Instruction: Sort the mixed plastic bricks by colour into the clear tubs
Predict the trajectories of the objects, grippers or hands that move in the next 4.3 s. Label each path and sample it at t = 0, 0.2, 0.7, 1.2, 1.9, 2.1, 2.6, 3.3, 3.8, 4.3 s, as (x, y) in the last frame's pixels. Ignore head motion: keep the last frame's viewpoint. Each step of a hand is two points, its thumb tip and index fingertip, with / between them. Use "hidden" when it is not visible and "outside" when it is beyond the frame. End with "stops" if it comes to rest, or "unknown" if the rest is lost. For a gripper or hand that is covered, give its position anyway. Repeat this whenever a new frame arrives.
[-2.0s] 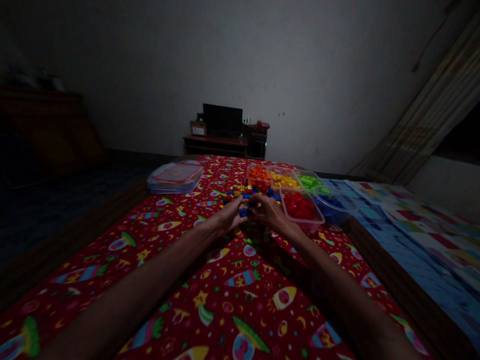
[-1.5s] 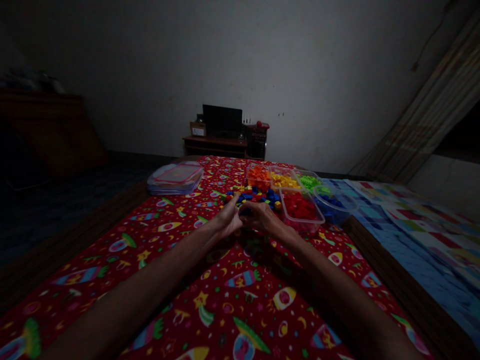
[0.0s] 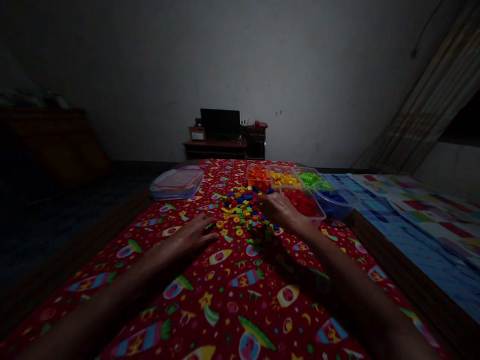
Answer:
left hand: (218, 233)/(218, 224) (223, 231)/(225, 216) (233, 221)/(235, 217) (229, 223)/(226, 221) (225, 218)/(227, 217) (226, 223)/(230, 221) (226, 221)/(227, 223) (231, 217)/(234, 213) (231, 223)/(235, 218) (230, 210)/(233, 208)
right hand: (265, 206)/(264, 213) (255, 218)/(254, 224) (255, 217)/(253, 221) (246, 233)/(244, 232) (239, 217)/(239, 218) (239, 218)/(241, 216) (239, 215)/(242, 220) (242, 205)/(246, 211) (243, 214)/(241, 217) (230, 201)/(227, 210)

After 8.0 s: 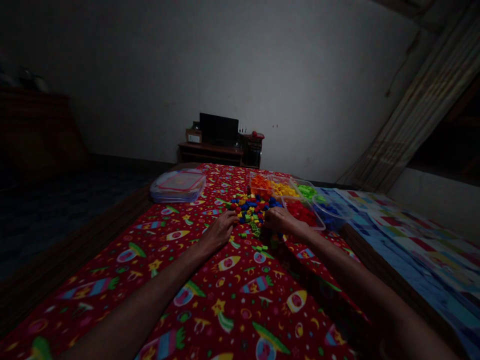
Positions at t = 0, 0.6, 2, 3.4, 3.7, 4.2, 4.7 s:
green brick: (267, 216) (305, 188) hidden hidden hidden hidden hidden
left hand: (232, 223)/(240, 223) (233, 223)/(240, 222) (251, 239)/(254, 237) (255, 237)/(256, 235) (261, 250)/(263, 252) (250, 232)/(246, 234) (252, 229)/(247, 233)
right hand: (269, 222)/(271, 224) (302, 187)/(300, 191) (267, 224)/(260, 222) (257, 227)/(256, 229) (262, 221)/(262, 225) (259, 228)/(255, 228) (262, 246)/(261, 248)

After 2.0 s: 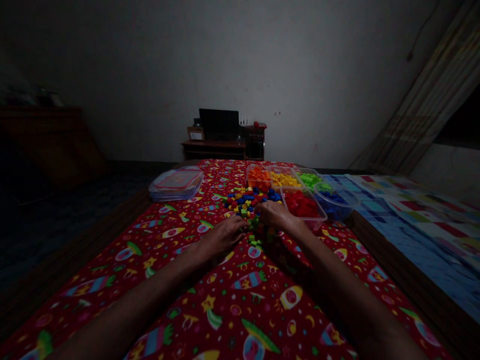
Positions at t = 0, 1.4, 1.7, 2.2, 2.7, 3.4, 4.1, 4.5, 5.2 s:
handful of green bricks: (253, 226) (250, 224) hidden hidden hidden (243, 223) (244, 221) (248, 209) hidden
left hand: (246, 233)/(249, 232) (249, 232)/(251, 229) (255, 245)/(258, 246) (244, 227)/(242, 229) (244, 224)/(242, 228) (242, 219)/(244, 210) (237, 208)/(245, 209) (225, 208)/(232, 205) (222, 214)/(228, 213)
right hand: (263, 217)/(257, 216) (254, 221)/(253, 223) (257, 215)/(257, 219) (254, 222)/(250, 222) (258, 241)/(256, 243) (241, 208)/(238, 213) (246, 211)/(241, 210) (246, 206)/(247, 207) unknown

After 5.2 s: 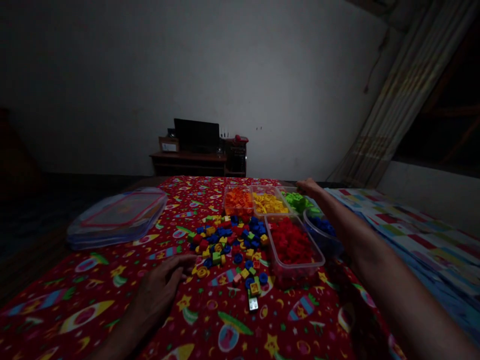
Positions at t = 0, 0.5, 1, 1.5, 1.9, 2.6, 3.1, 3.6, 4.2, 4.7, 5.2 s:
handful of yellow bricks: hidden hidden hidden hidden hidden hidden hidden hidden hidden (226, 255) (240, 244)
left hand: (185, 267)/(195, 260) (185, 268)/(197, 265) (185, 274)/(202, 266) (204, 287)/(214, 283) (211, 292)/(221, 283) (221, 295)/(231, 284) (219, 294)/(228, 284) (219, 293)/(228, 285) (224, 261)/(227, 258) (226, 258)/(228, 237) (228, 256)/(229, 236)

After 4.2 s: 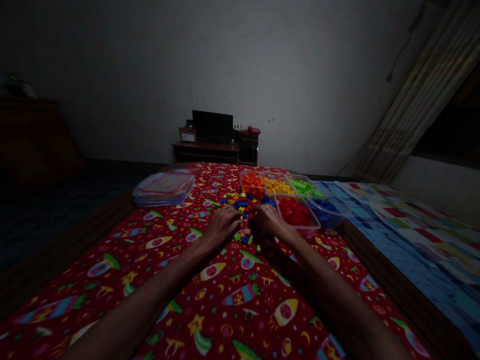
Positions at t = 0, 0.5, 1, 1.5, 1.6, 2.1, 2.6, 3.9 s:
handful of yellow bricks: hidden (244, 214) (254, 208) (276, 178) hidden hidden hidden hidden
left hand: (241, 222)/(243, 220) (243, 218)/(245, 203) (245, 217)/(246, 203) (219, 207)/(226, 196) (218, 207)/(225, 196) (218, 207)/(220, 195) (239, 221)/(242, 216) (234, 217)/(236, 215)
right hand: (257, 216)/(253, 216) (243, 215)/(246, 220) (250, 211)/(251, 208) (272, 173)/(274, 171) (271, 173)/(272, 171) (250, 194)/(247, 198) (253, 221)/(238, 214) (263, 220)/(258, 219)

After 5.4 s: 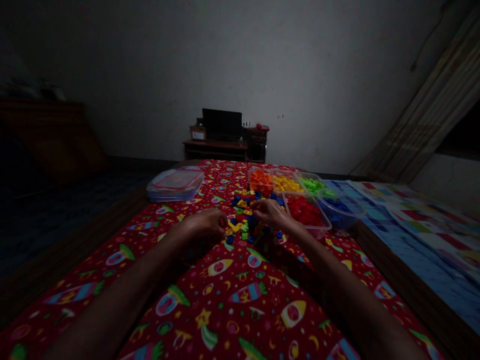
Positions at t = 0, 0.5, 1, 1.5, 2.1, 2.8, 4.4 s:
few red bricks: (251, 207) (244, 211) (298, 196) hidden hidden hidden hidden
handful of blue bricks: hidden hidden hidden hidden hidden (245, 214) (255, 209)
left hand: (223, 234)/(225, 229) (250, 211)/(245, 203) (238, 207)/(241, 208) (237, 220)/(244, 216) (240, 228)/(246, 225) (235, 222)/(241, 216) (244, 206)/(243, 207)
right hand: (256, 211)/(251, 210) (245, 220)/(241, 218) (294, 191)/(292, 187) (270, 205)/(266, 209) (262, 209)/(261, 208) (252, 228)/(245, 226) (251, 203)/(253, 209)

